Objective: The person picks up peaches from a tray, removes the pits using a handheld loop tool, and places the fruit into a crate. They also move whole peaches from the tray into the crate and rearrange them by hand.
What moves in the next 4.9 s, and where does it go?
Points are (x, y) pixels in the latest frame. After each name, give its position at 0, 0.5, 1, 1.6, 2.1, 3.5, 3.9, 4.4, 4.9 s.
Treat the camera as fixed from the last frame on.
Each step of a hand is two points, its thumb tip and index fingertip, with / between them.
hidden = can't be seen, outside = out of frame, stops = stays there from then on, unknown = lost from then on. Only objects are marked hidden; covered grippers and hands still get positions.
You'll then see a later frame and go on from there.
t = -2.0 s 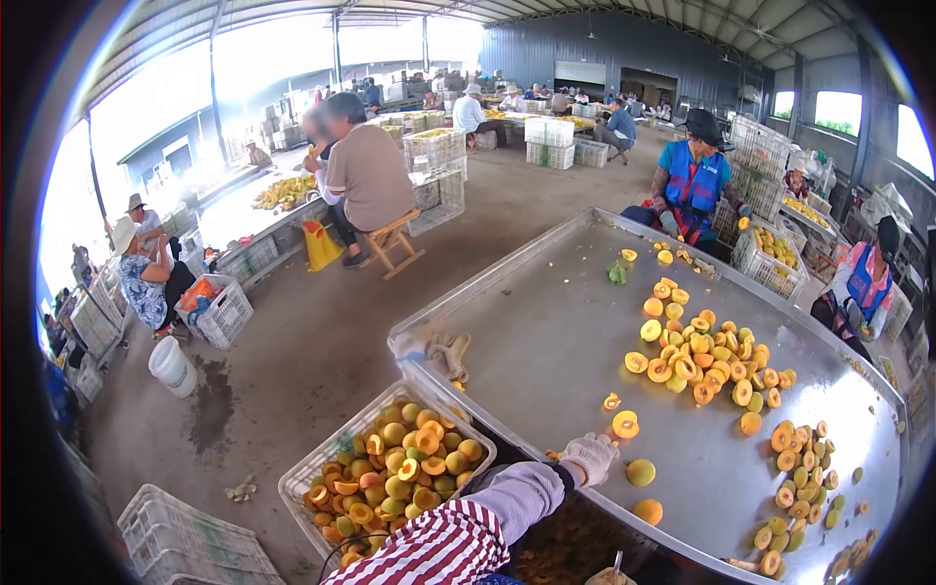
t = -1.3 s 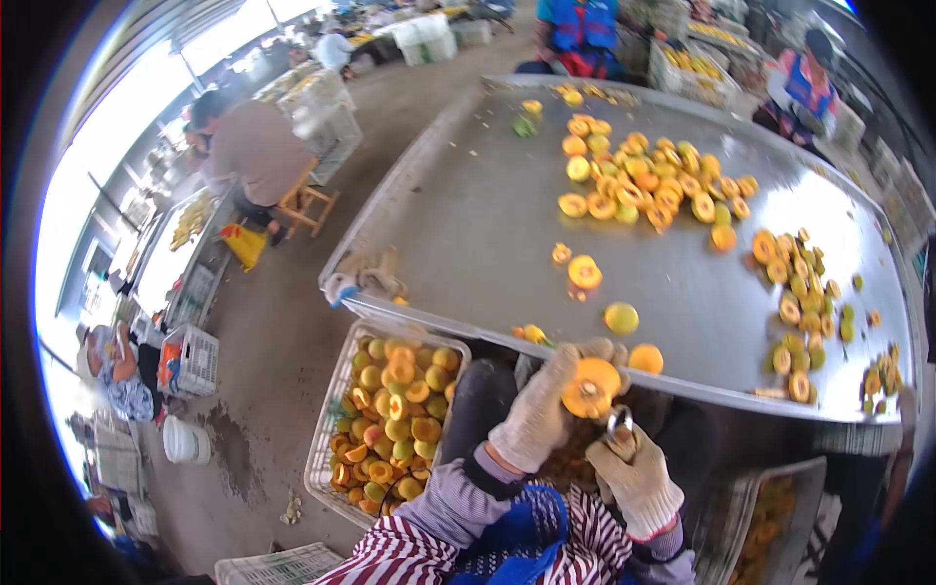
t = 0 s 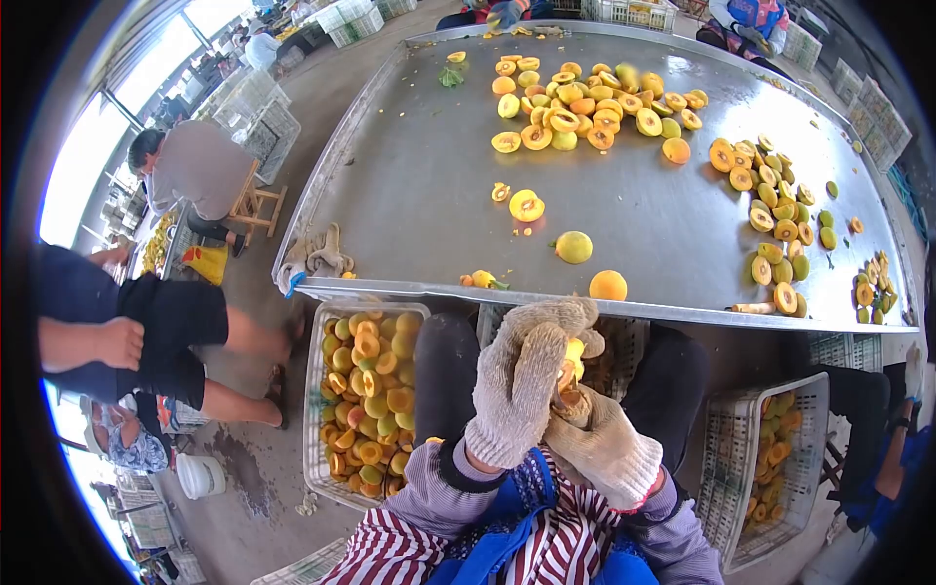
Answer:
metal loop pitting tool: (569, 398) hidden hidden (594, 452) (578, 408) (565, 358) (566, 366) (580, 386) (587, 402)
orange peach half: (570, 360) hidden hidden (598, 428) hidden hidden hidden hidden hidden
yellow peach half: (526, 206) (526, 206) (526, 206) (526, 206) (526, 206) (514, 302) (547, 331) (592, 354) (610, 370)
left hand: (549, 335)/(572, 315) (607, 358)/(607, 327) (615, 366)/(612, 343) (593, 384)/(641, 393) (440, 326)/(432, 307) (514, 297)/(540, 265) (517, 294)/(565, 287) (574, 320)/(601, 319) (610, 380)/(624, 344)
right hand: (533, 418)/(536, 409) (557, 442)/(563, 450) (568, 458)/(571, 468) (589, 479)/(564, 474) (564, 450)/(569, 458) (538, 392)/(539, 379) (543, 399)/(553, 382) (550, 415)/(556, 436) (568, 430)/(579, 462)

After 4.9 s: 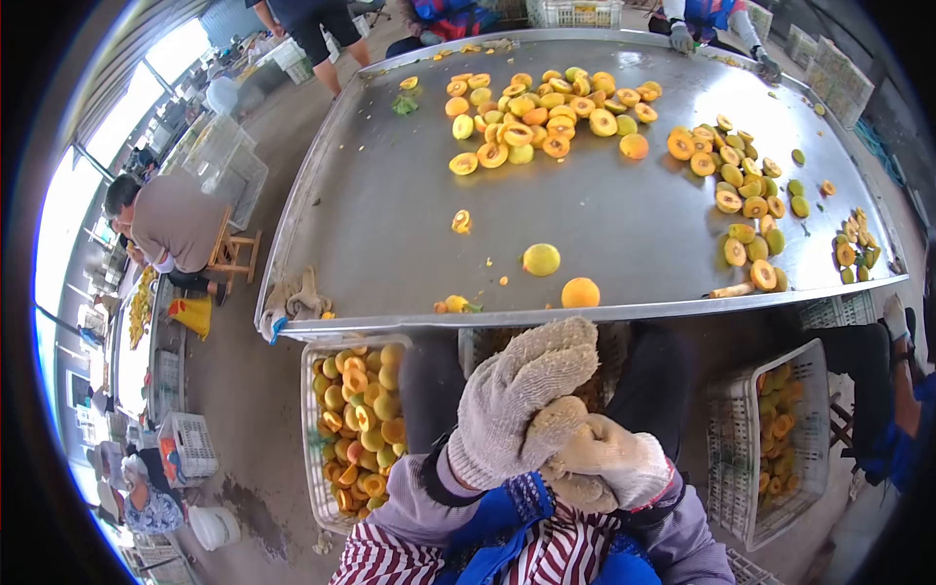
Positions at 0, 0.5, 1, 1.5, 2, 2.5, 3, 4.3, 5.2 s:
metal loop pitting tool: (560, 415) (569, 431) (582, 444) (581, 434) (551, 391) (563, 377) (557, 378) hidden (582, 401)
yellow peach half: (567, 386) (582, 400) (540, 379) (507, 362) hidden hidden hidden hidden hidden
yellow-green peach half: (541, 259) (541, 259) (541, 259) (541, 259) (541, 259) (537, 290) (529, 352) hidden hidden
left hand: (571, 395)/(584, 357) (561, 412)/(588, 368) (586, 406)/(620, 389) (481, 319)/(523, 321) (494, 318)/(478, 284) (542, 267)/(543, 254) (489, 313)/(539, 304) (624, 430)/(624, 388) (591, 305)/(602, 287)
right hand: (544, 446)/(560, 474) (560, 456)/(568, 482) (585, 465)/(573, 485) (576, 472)/(569, 485) (546, 420)/(537, 430) (552, 399)/(542, 398) (536, 412)/(553, 395) (590, 471)/(580, 477) (578, 435)/(579, 444)

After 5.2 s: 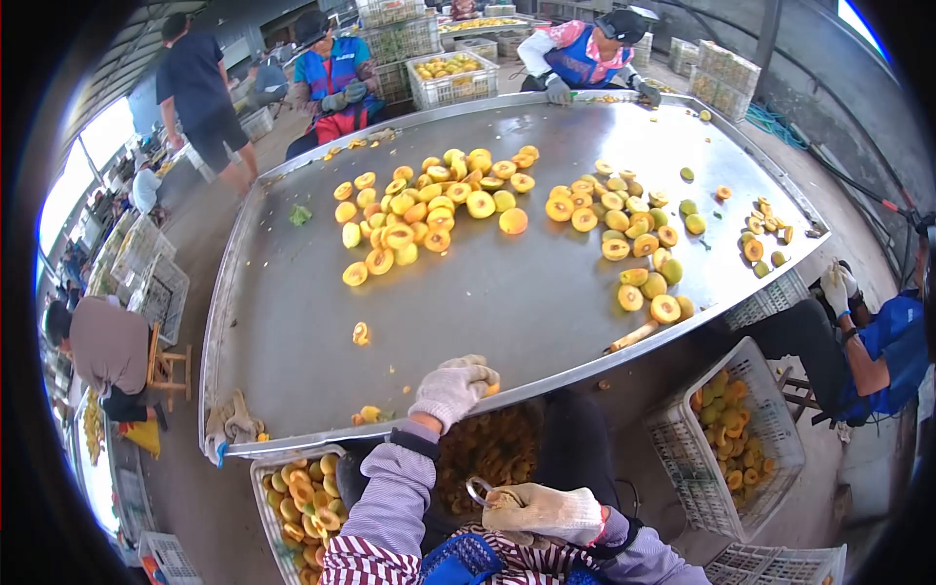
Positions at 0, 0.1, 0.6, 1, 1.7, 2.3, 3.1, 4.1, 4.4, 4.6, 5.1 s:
metal loop pitting tool: (481, 491) (492, 482) (483, 457) (469, 467) (481, 492) (503, 548) (503, 514) (462, 496) (441, 465) (419, 439) hidden
orange peach half: (488, 386) (470, 377) (452, 417) (457, 451) (471, 463) (474, 514) (513, 489) (362, 464) (309, 497) (307, 523) (311, 549)
left hand: (487, 394)/(495, 375) (478, 386)/(477, 362) (410, 390)/(452, 382) (421, 429)/(464, 424) (445, 475)/(446, 432) (515, 524)/(515, 500) (497, 477)/(516, 466) (325, 456)/(338, 435) (269, 495)/(282, 478) (271, 525)/(280, 508) (274, 552)/(285, 538)
right hand: (483, 521)/(492, 526) (489, 511)/(497, 517) (473, 483)/(487, 475) (463, 492)/(483, 475) (457, 524)/(467, 524) (494, 568)/(485, 575) (510, 548)/(488, 549) (458, 521)/(469, 522) (434, 489)/(442, 489) (412, 462)/(421, 470) (416, 430)/(422, 424)

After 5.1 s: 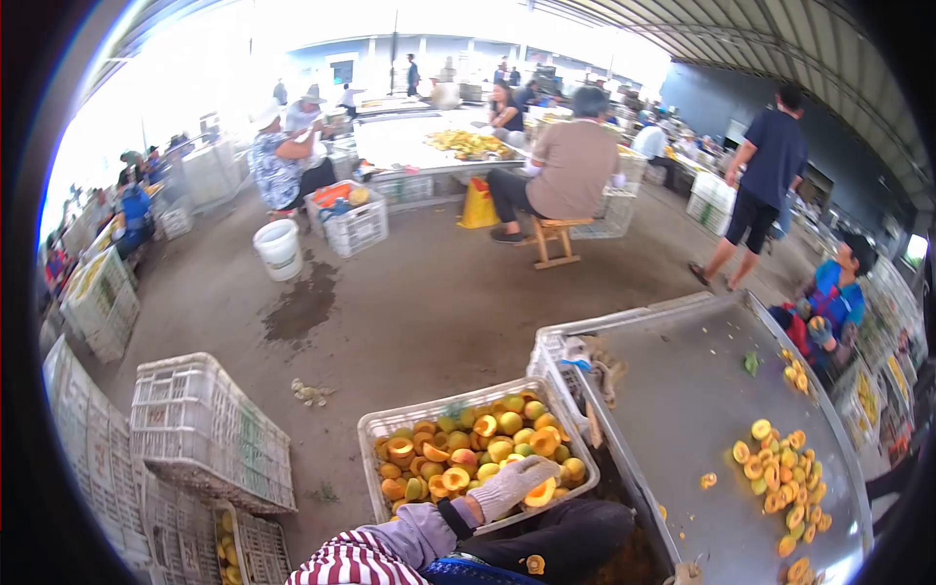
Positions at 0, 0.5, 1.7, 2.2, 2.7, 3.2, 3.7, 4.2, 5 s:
orange peach half: (540, 491) (509, 497) hidden hidden hidden hidden hidden hidden hidden
left hand: (552, 468)/(558, 472) (519, 475)/(521, 477) (535, 494)/(546, 479) (470, 469)/(465, 438) (489, 516)/(500, 502) (517, 457)/(510, 436) (542, 416)/(540, 392) (577, 437)/(580, 427) (551, 468)/(561, 444)

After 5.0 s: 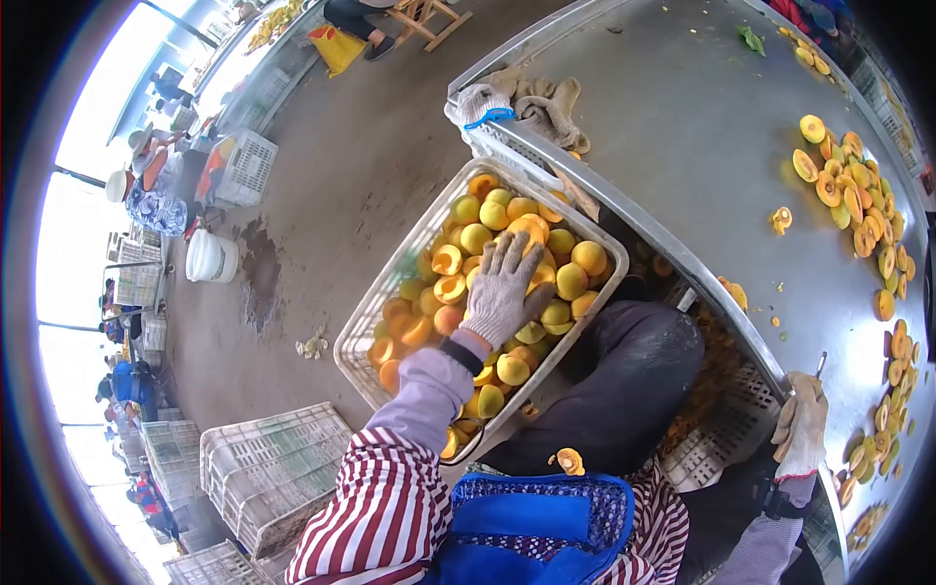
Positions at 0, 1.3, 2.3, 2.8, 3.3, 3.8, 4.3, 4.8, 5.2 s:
metal loop pitting tool: (820, 366) (822, 365) (821, 367) (822, 365) (820, 372) (820, 382) (850, 429) (821, 328) (815, 322)
orange peach half with pit: hidden hidden hidden hidden hidden (859, 495) (859, 495) (859, 495) (845, 458)
yellow peach half: hidden hidden hidden hidden hidden hidden hidden (878, 487) (858, 465)
orange peach half: hidden hidden hidden hidden hidden hidden (877, 478) (877, 478) (878, 440)
yellow-green peach half: hidden hidden hidden hidden hidden hidden hidden (879, 487) (883, 468)
left hand: (547, 287)/(542, 245) (441, 360)/(414, 332) (453, 279)/(445, 264) (445, 264)/(446, 250) (448, 268)/(438, 239) (591, 392)/(606, 330) (807, 465)/(827, 424) (805, 359)/(805, 324) (799, 354)/(801, 315)
right hand: (798, 371)/(792, 384) (801, 372)/(794, 382) (801, 373)/(796, 384) (804, 378)/(800, 385) (798, 375)/(788, 377) (796, 390)/(790, 394) (850, 443)/(832, 415) (872, 482)/(871, 489) (884, 466)/(878, 473)

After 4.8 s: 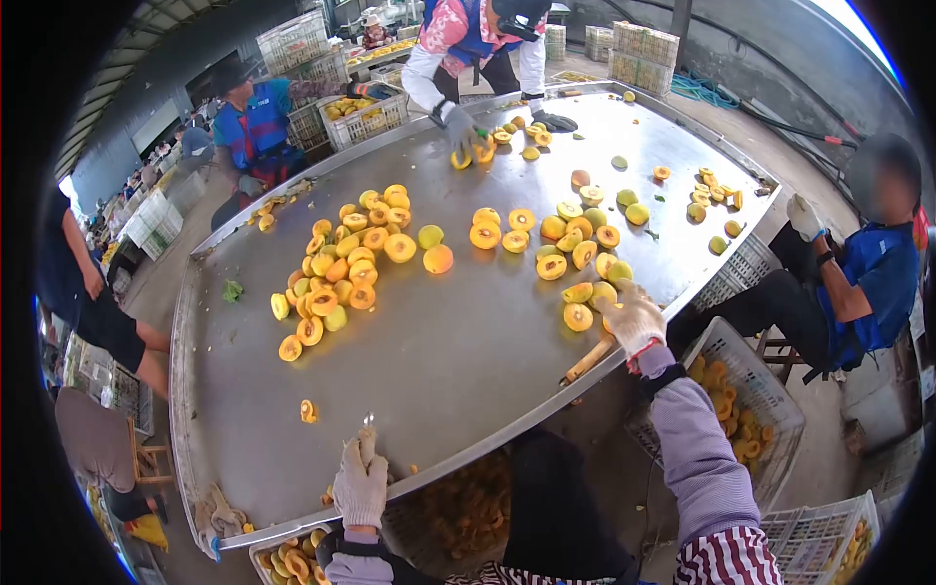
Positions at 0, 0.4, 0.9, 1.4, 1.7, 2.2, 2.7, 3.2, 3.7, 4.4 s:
orange peach half with pit: (578, 316) (542, 369) (498, 399) (498, 399) (498, 399) (498, 399) (498, 399) (462, 412) (416, 433) (413, 434)
yellow peach half: (603, 295) (560, 343) (517, 380) (517, 380) (517, 380) (517, 380) (517, 380) (489, 404) (426, 387) (427, 388)
orange peach half: (578, 292) (533, 316) (457, 380) (457, 380) (457, 380) (457, 380) (457, 380) (426, 425) (395, 461) (392, 463)
orange peach half: hidden (574, 288) (518, 305) (379, 435) stops
yellow-green peach half: (620, 273) (605, 262) (540, 334) (530, 358) (530, 358) (530, 358) (530, 358) (459, 381) (424, 350) (423, 350)
green peach half: hidden hidden (538, 248) (523, 245) (464, 313) (423, 405) (423, 405) (423, 405) (407, 410) (394, 414)
orange peach half: (551, 266) (551, 266) (551, 266) (551, 266) (416, 261) (357, 378) stops
orange peach half with pit: hidden (503, 256) (503, 256) (503, 256) (440, 284) (384, 386) stops
orange peach half with pit: hidden (580, 254) (580, 254) (521, 268) (478, 279) (444, 378) (444, 378) (420, 376) (391, 342) (403, 325)
red-blushed peach half: (437, 259) (437, 259) (437, 259) (437, 259) (437, 259) (424, 261) (323, 370) stops
wooden-handled tool: (588, 360) (588, 360) (588, 360) (588, 360) (588, 360) (588, 360) (588, 360) (588, 360) (458, 444) (527, 400)
left hand: (378, 461)/(360, 445) (378, 462)/(356, 444) (372, 459)/(352, 440) (377, 457)/(354, 437) (377, 459)/(353, 440) (373, 456)/(348, 436) (367, 456)/(340, 437) stops
right hand: (602, 297)/(622, 284) (594, 271)/(612, 266) (509, 316)/(521, 301) (507, 249)/(526, 235) (458, 315)/(463, 295) (410, 278)/(423, 249) (438, 336)/(438, 310) (466, 392)/(476, 359) (466, 437)/(474, 423) (490, 388)/(498, 370)

